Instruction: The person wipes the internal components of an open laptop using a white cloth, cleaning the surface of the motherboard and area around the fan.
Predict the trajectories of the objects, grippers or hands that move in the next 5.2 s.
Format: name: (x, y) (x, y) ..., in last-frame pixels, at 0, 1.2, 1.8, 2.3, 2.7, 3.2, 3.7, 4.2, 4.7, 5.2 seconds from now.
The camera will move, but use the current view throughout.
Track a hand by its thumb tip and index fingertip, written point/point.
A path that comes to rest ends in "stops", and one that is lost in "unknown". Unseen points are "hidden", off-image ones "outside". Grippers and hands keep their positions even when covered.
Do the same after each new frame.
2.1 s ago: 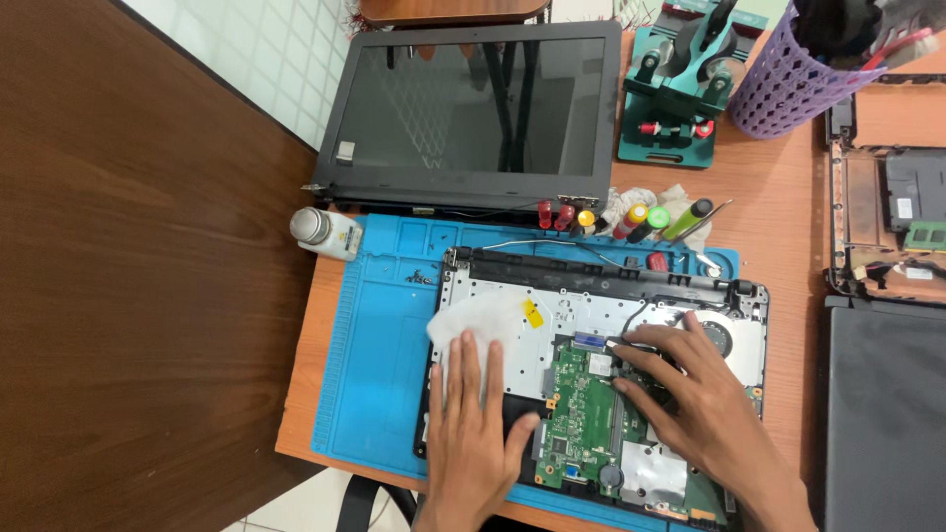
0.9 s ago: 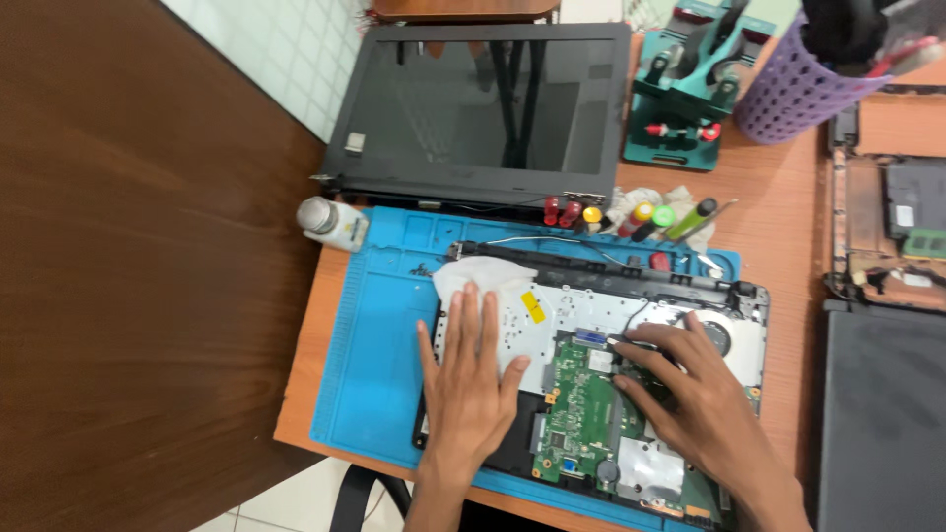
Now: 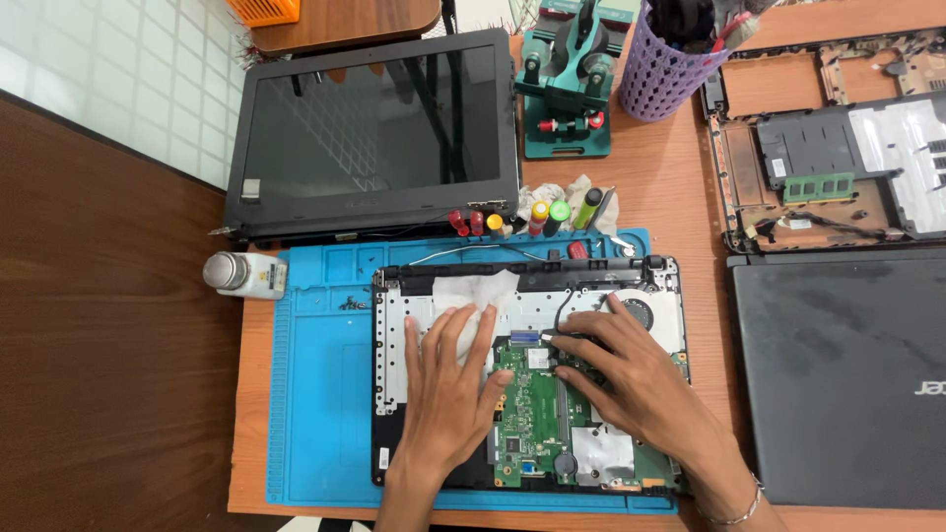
white cleaning cloth: (475, 296) (540, 301) (568, 313) (572, 312) (558, 282) (557, 319) (560, 320) (569, 320) stops
left hand: (509, 373)/(490, 313) (529, 336)/(540, 322) (534, 328)/(580, 334) (543, 318)/(570, 333) (533, 307)/(544, 296) (561, 329)/(565, 318) (562, 335)/(559, 309) (573, 330)/(570, 298) (579, 327)/(567, 299) (581, 324)/(561, 299)
right hand: (563, 376)/(555, 342) (616, 364)/(619, 327) stops

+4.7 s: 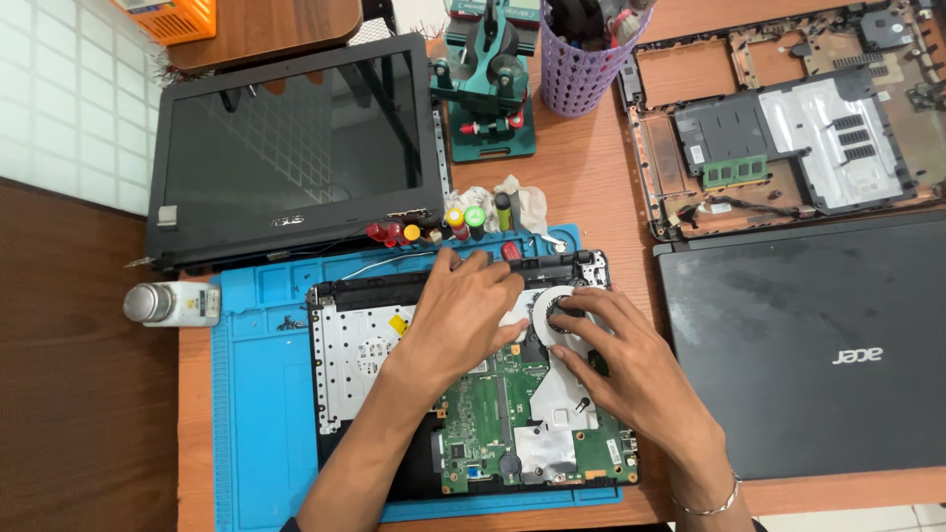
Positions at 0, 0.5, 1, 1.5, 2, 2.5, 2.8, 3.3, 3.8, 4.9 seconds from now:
left hand: (522, 325)/(509, 299) (524, 322)/(502, 299) (522, 312)/(504, 300) (496, 333)/(522, 313) (491, 337)/(521, 314) (487, 341)/(523, 316) (482, 345)/(512, 302) (483, 335)/(526, 292) (483, 331)/(524, 292) (474, 328)/(520, 301)

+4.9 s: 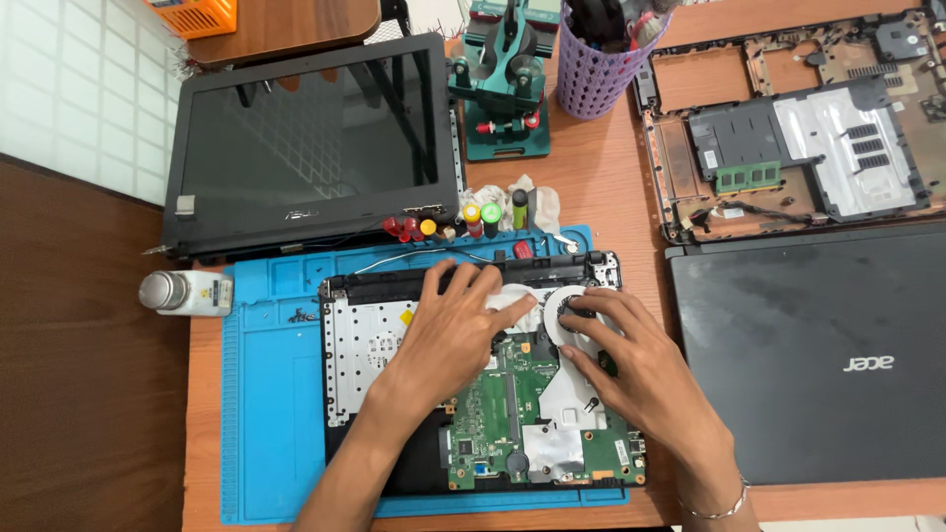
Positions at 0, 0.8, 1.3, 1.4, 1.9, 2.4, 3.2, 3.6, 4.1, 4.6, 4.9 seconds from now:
white cleaning cloth: (510, 306) (496, 311) (493, 310) (490, 303) (499, 307) (507, 305) (490, 339) (502, 340) (504, 342) (511, 328) (529, 301)
left hand: (482, 322)/(529, 297) (482, 330)/(494, 333) (475, 334)/(495, 318) (475, 335)/(498, 304) (492, 345)/(515, 301) (492, 344)/(532, 311) (513, 375)/(542, 325) (523, 378)/(550, 327) (522, 382)/(552, 329) (525, 364)/(546, 307) (531, 352)/(556, 298)
right hand: (565, 355)/(565, 320) (567, 358)/(567, 323) (568, 357)/(566, 322) (567, 358)/(567, 323) (568, 359)/(566, 324) (570, 354)/(565, 322) (591, 352)/(594, 306) (611, 351)/(592, 316) stops

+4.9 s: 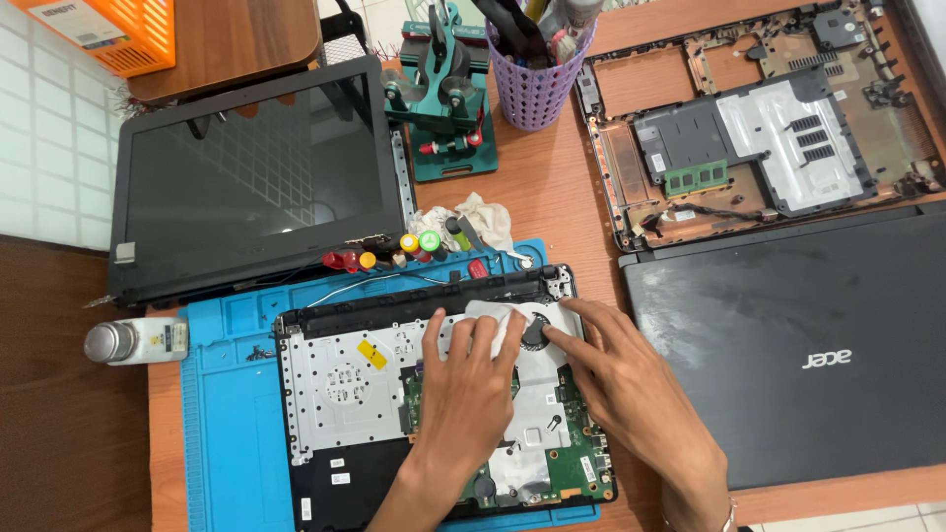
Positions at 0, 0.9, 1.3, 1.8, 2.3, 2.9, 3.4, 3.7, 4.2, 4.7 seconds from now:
white cleaning cloth: (489, 322) (503, 311) (515, 312) (534, 318) (545, 319) (552, 313) (533, 327) (550, 331) (533, 338) (517, 367)
left hand: (496, 372)/(515, 317) (493, 362)/(523, 308) (510, 358)/(542, 310) (518, 361)/(556, 314) (521, 354)/(570, 317) (544, 351)/(574, 319) (517, 375)/(558, 342) (520, 378)/(568, 352) (511, 387)/(562, 354) (492, 416)/(546, 377)
right hand: (572, 368)/(549, 330) (578, 372)/(554, 332) (585, 360)/(570, 331) (597, 355)/(587, 331) (605, 356)/(589, 325) (624, 361)/(592, 317) (623, 357)/(589, 314) (622, 359)/(588, 316) (592, 341)/(584, 310) (574, 351)/(575, 317)

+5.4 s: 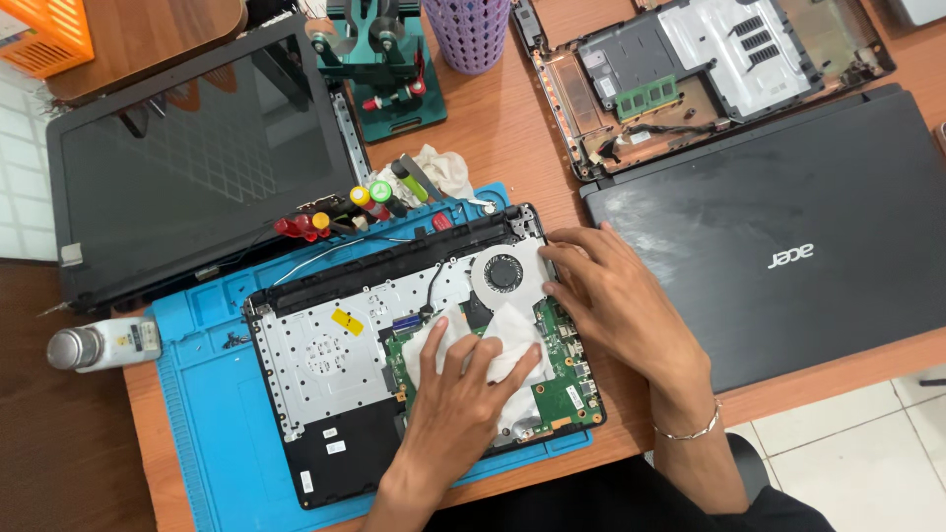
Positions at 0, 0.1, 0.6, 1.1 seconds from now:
white cleaning cloth: (488, 343) (491, 340) (490, 351) (483, 362)
left hand: (492, 381)/(538, 347) (495, 377)/(542, 343) (502, 395)/(547, 365) (489, 403)/(536, 377)

